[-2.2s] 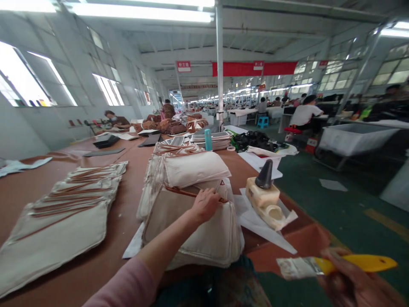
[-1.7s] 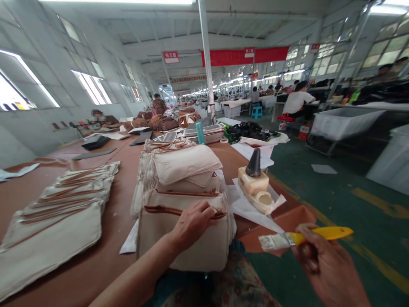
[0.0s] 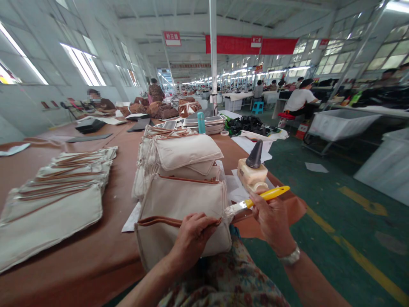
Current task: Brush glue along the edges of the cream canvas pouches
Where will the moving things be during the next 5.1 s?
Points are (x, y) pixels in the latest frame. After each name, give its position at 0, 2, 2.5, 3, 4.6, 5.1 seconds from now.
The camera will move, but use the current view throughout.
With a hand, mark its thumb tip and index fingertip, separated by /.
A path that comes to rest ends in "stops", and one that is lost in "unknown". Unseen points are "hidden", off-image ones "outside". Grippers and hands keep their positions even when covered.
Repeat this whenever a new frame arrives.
yellow-handled glue brush: (257, 200) hidden (302, 208) hidden hidden hidden
cream canvas pouch with brown trim: (182, 241) (199, 249) (190, 237) (190, 240) (184, 250) (110, 287)
left hand: (217, 226)/(220, 227) (197, 228)/(207, 233) (207, 198)/(207, 196) (218, 216)/(221, 217) (225, 276)/(214, 247) (111, 258)/(96, 257)

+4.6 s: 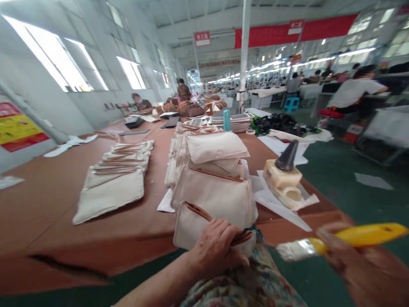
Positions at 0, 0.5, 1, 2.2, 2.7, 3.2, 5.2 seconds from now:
yellow-handled glue brush: hidden hidden (315, 207) (359, 232) (325, 216) (289, 196) (314, 187)
cream canvas pouch with brown trim: (208, 235) (152, 248) (109, 205) stops
cream canvas pouch with brown trim: (213, 194) (213, 194) (207, 199) (216, 222) (215, 226) (220, 230) hidden
left hand: (248, 265)/(237, 238) (156, 224)/(145, 221) (204, 181)/(205, 175) (226, 204)/(224, 206) (238, 201)/(234, 204) (247, 216)/(250, 218) unknown

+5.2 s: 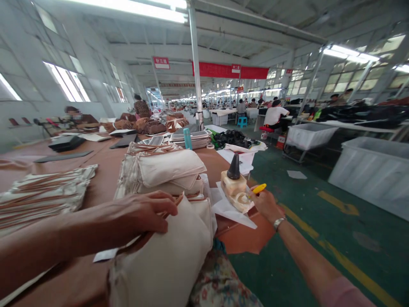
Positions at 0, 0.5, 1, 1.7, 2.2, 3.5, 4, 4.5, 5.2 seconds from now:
yellow-handled glue brush: (254, 192) (249, 200) (270, 205) (242, 211) (251, 212) hidden hidden (273, 226) (263, 229)
cream canvas pouch with brown trim: hidden hidden (167, 260) (178, 276) (182, 288) outside (15, 279) stops
cream canvas pouch with brown trim: (199, 213) (199, 213) (199, 213) (199, 213) (199, 213) (199, 213) (199, 213) (172, 233) (190, 274)
right hand: (247, 188)/(250, 193) (246, 200)/(245, 202) (262, 203)/(264, 205) (234, 207)/(236, 211) (245, 205)/(246, 207) unknown

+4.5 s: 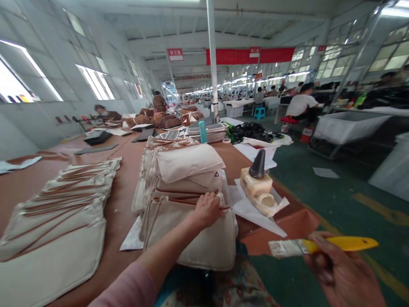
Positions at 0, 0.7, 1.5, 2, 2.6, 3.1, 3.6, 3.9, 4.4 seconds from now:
yellow-handled glue brush: (321, 246) (311, 251) (297, 258) (360, 259) (343, 236) (287, 228) (278, 212) (271, 216) (294, 229)
cream canvas pouch with brown trim: (192, 232) (215, 290) (213, 286) (215, 277) (202, 278) (205, 268) (211, 279) (219, 291) (221, 306)
left hand: (223, 213)/(219, 206) (240, 256)/(240, 260) (241, 279)/(236, 282) (246, 256)/(239, 256) (197, 202)/(191, 212) (229, 227)/(227, 234) (237, 247)/(240, 253) (243, 258)/(242, 267) (243, 282)/(241, 284)

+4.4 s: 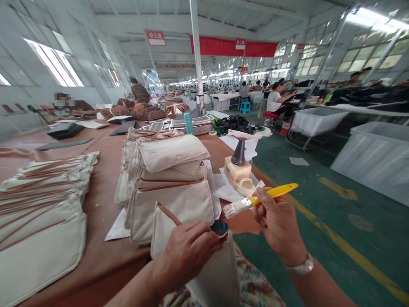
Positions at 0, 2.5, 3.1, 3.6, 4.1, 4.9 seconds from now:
yellow-handled glue brush: (259, 199) hidden hidden (264, 193) (249, 180) (254, 188)
cream canvas pouch with brown trim: (198, 260) outside outside (41, 215) stops
cream canvas pouch with brown trim: (174, 205) (174, 205) (174, 205) (174, 205) (171, 214) (170, 215)
left hand: (218, 244)/(217, 246) (42, 278)/(27, 260) (46, 222)/(40, 221) (150, 201)/(154, 194) (187, 189)/(187, 187) (192, 189)/(191, 193)

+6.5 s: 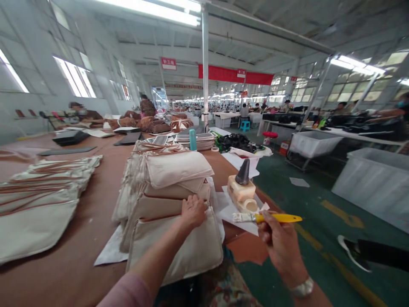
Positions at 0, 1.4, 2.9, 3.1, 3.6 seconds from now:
yellow-handled glue brush: (267, 218) (260, 218) (358, 242) (315, 231) (286, 227)
cream canvas pouch with brown trim: (178, 247) (179, 274) (204, 285) (205, 278) (209, 273)
left hand: (204, 213)/(203, 209) (223, 270)/(224, 273) (181, 206)/(174, 221) (204, 232)/(199, 236) (224, 236)/(224, 243)
right hand: (263, 212)/(265, 216) (255, 210)/(256, 221) (349, 230)/(358, 242) (316, 221)/(322, 235) (284, 217)/(286, 226)

